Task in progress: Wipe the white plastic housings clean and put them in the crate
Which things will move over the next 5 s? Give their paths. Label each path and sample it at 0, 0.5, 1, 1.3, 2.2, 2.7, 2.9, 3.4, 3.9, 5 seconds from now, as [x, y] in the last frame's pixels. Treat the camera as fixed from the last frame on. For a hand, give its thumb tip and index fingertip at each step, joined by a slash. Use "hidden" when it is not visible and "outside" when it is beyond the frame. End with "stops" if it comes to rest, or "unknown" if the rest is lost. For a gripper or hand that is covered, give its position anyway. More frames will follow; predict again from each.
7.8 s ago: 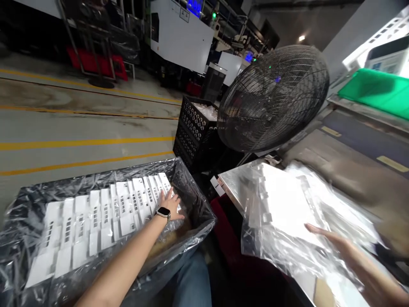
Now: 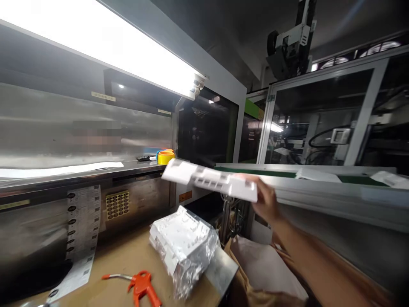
white plastic router housing: [210, 180] outside outside outside hidden hidden hidden hidden hidden hidden
right hand: [244, 186]/[238, 176] outside outside outside outside outside [45, 305]/[47, 305] outside outside unknown

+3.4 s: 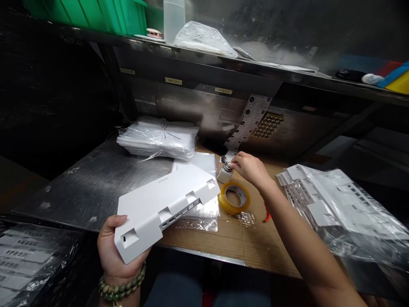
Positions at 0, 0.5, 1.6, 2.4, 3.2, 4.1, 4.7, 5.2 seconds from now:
white plastic router housing: [166, 207] [177, 216] [182, 216] [194, 219] [210, 224] [200, 231] [208, 238] [212, 239]
small white wiping cloth: [229, 164] [230, 198] [201, 228] [185, 264] [274, 252] [290, 264] [284, 257] [274, 238]
left hand: [129, 214]/[138, 194] [138, 228]/[147, 191] [152, 232]/[147, 198] [166, 234]/[171, 196] [161, 215]/[183, 204] [122, 229]/[169, 205] [118, 243]/[167, 211] [139, 244]/[177, 214]
right hand: [233, 164]/[233, 165] [227, 201]/[225, 197] [207, 227]/[204, 223] [195, 263]/[190, 261] [274, 247]/[275, 245] [292, 263]/[290, 254] [288, 256]/[285, 248] [270, 234]/[261, 224]

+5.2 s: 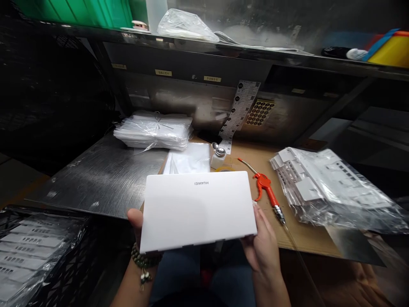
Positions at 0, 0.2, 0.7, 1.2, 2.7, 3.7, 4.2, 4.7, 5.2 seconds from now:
white plastic router housing: [198, 209] [199, 209] [203, 215] [216, 206] [206, 198] [184, 202] [188, 200] [190, 203] [189, 222]
small white wiping cloth: [258, 210] [254, 204] [261, 208] [277, 202] [180, 247] [252, 216] [251, 213] [278, 212] [264, 184]
left hand: [129, 209]/[164, 187] [140, 211]/[159, 184] [173, 198]/[174, 192] [187, 218]/[196, 211] [190, 188]/[209, 178] [148, 193]/[157, 166] [153, 194]/[167, 169] [153, 196]/[161, 184] [144, 218]/[137, 206]
right hand: [253, 204]/[248, 200] [255, 205]/[249, 200] [268, 207]/[261, 203] [286, 196]/[269, 193] [191, 251]/[181, 247] [258, 222]/[253, 213] [258, 220]/[253, 212] [282, 219]/[280, 211] [272, 192]/[268, 183]

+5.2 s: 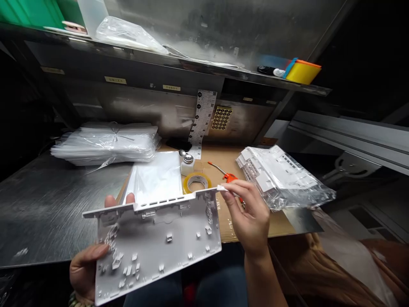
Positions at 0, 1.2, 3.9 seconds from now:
white plastic router housing: [160, 240] [195, 250] outside
small white wiping cloth: [221, 188] [195, 201] hidden
left hand: [100, 252]/[85, 240] [195, 236]/[191, 198] outside
right hand: [229, 193]/[224, 185] [203, 207]/[195, 200] unknown

